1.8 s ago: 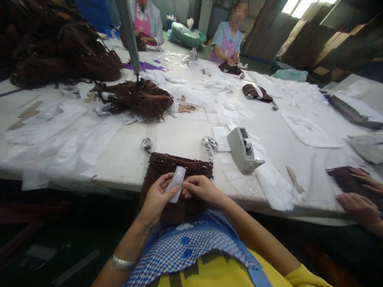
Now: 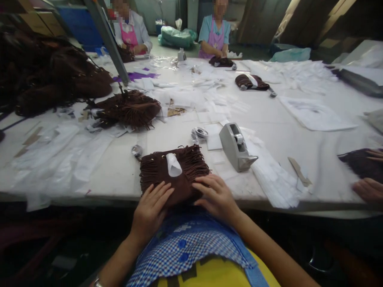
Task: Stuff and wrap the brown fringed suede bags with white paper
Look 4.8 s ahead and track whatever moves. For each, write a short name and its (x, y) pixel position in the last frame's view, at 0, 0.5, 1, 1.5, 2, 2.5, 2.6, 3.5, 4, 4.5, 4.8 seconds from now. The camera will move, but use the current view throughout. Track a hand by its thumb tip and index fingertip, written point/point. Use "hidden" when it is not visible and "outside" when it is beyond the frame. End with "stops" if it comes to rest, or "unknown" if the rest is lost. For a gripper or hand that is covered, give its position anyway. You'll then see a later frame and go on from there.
brown fringed suede bag: (175, 177) (175, 168) (173, 166) (174, 167) (174, 168) (174, 168) (174, 168) (174, 169) (175, 177) (171, 162) (175, 169)
coiled strap in clear plastic: (200, 134) (200, 134) (200, 134) (200, 134) (200, 134) (200, 134) (200, 134) (200, 134) (200, 130) (186, 120) (191, 115)
white paper-wrapped tassel: (174, 165) (174, 155) (172, 153) (173, 155) (173, 155) (176, 157) stops
left hand: (168, 204)/(175, 190) (166, 195)/(177, 181) (153, 178)/(148, 165) (152, 171)/(153, 169) (150, 176)/(150, 165) (153, 192)/(154, 171) (168, 193)/(172, 175) (179, 183)/(185, 178) (178, 187)/(183, 187) (165, 149)/(169, 150) (199, 148)/(194, 151)
right hand: (200, 193)/(194, 181) (198, 187)/(186, 181) (190, 180)/(179, 169) (198, 166)/(192, 158) (203, 173)/(200, 170) (207, 179)/(201, 176) (208, 179)/(201, 176) (194, 176)/(189, 170) (199, 131)/(207, 128) (197, 134)/(194, 128) (200, 132)/(198, 125)

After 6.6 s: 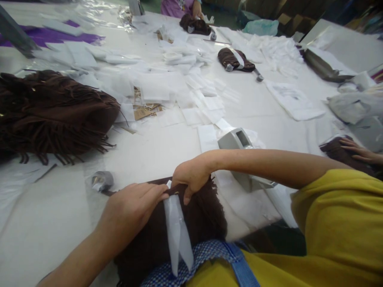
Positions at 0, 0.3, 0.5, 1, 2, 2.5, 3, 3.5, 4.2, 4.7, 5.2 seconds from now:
brown fringed suede bag: (172, 227) (171, 230) (170, 238) (177, 247) (175, 236) (176, 239) (177, 243) (173, 264) (176, 261) (175, 260) (174, 240)
long white paper strip: hidden hidden hidden hidden hidden hidden (280, 94) (198, 242) (198, 250) outside (182, 234)
left hand: (166, 196)/(165, 189) (161, 187)/(160, 175) (152, 221)/(159, 205) (172, 273)/(181, 249) (191, 265)/(193, 249) unknown
right hand: (187, 205)/(178, 199) (174, 194)/(169, 177) (190, 219)/(182, 211) (214, 240)/(198, 241) (263, 165)/(266, 162) (271, 122)/(266, 121) (291, 80)/(278, 45) outside (205, 219)/(204, 205) (200, 259)/(183, 232) (165, 188)/(169, 186)

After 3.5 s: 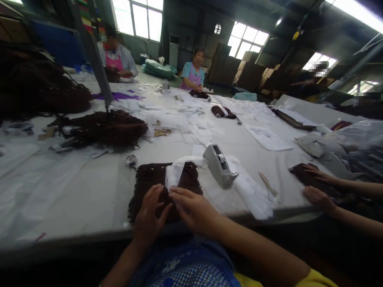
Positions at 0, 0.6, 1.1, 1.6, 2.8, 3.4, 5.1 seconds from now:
brown fringed suede bag: (165, 191) (166, 193) (166, 192) (166, 191) (168, 191) (167, 191) (161, 178)
long white paper strip: (178, 171) (179, 194) (175, 197) (171, 193) (170, 190) (171, 191) (163, 182)
left hand: (168, 204)/(163, 188) (171, 209)/(175, 210) (170, 210)/(173, 211) (161, 205)/(169, 206) (169, 218)/(183, 198) (172, 218)/(183, 199) (168, 190)/(163, 172)
right hand: (180, 209)/(167, 195) (185, 176)/(187, 176) (177, 155)/(173, 157) (166, 166)/(168, 168) (172, 156)/(177, 159) (197, 159)/(190, 167) (171, 184)/(169, 178)

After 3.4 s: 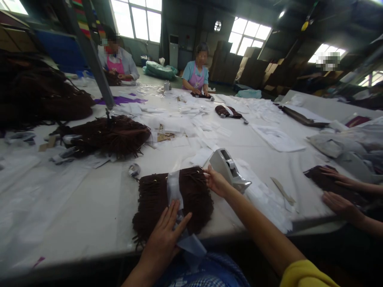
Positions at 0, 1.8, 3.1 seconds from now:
brown fringed suede bag: (174, 203) (166, 189) (173, 190)
long white paper strip: (177, 203) (169, 194) (182, 217)
left hand: (179, 235)/(191, 214) (174, 204)/(169, 184) (167, 218)/(184, 199)
right hand: (204, 166)/(196, 174) (177, 195)/(175, 188) (197, 263)/(199, 274)

